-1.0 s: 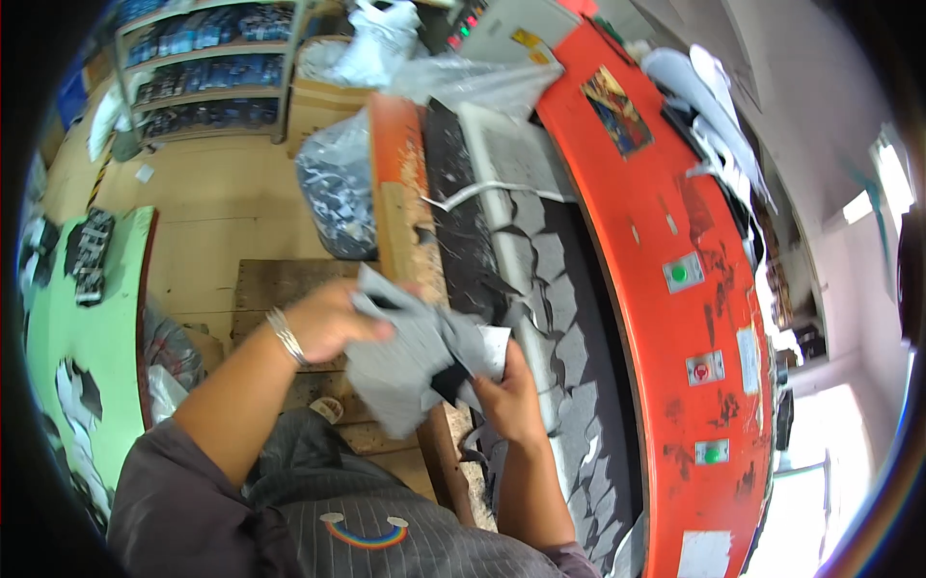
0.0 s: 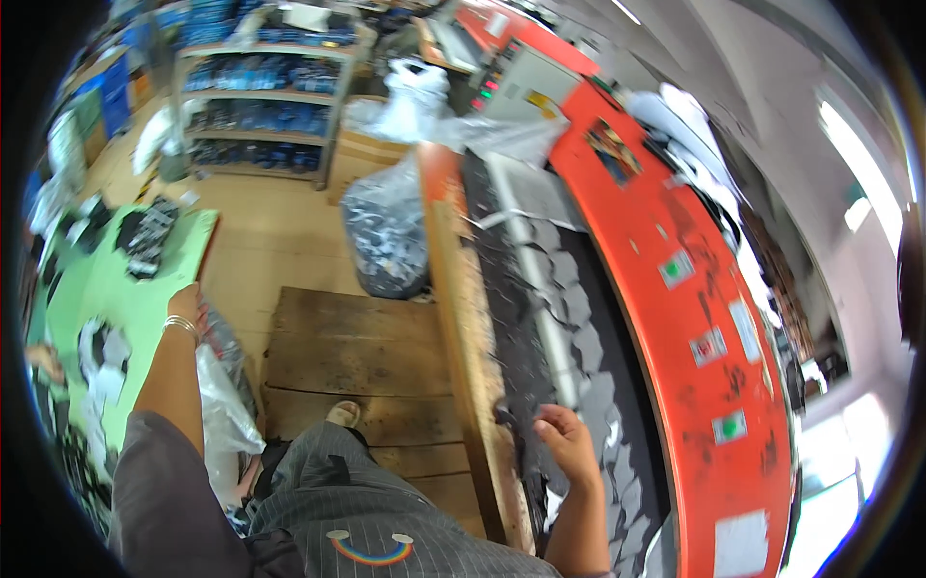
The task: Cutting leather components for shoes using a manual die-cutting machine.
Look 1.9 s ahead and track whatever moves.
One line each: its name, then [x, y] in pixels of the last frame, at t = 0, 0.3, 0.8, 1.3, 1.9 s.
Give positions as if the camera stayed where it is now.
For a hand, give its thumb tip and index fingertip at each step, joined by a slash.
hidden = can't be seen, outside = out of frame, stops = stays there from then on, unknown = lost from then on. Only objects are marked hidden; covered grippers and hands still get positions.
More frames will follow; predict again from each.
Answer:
black leather sheet with cut-out edge: [613, 347] [613, 347] [590, 336] [584, 335] [579, 342]
left hand: [187, 284]/[189, 286] [398, 201]/[395, 202] [542, 202]/[535, 194] [560, 205]/[550, 195] [540, 200]/[532, 194]
right hand: [536, 425]/[538, 409] [619, 481]/[638, 486] [621, 518]/[626, 534] [630, 523]/[634, 527] [591, 571]/[608, 566]

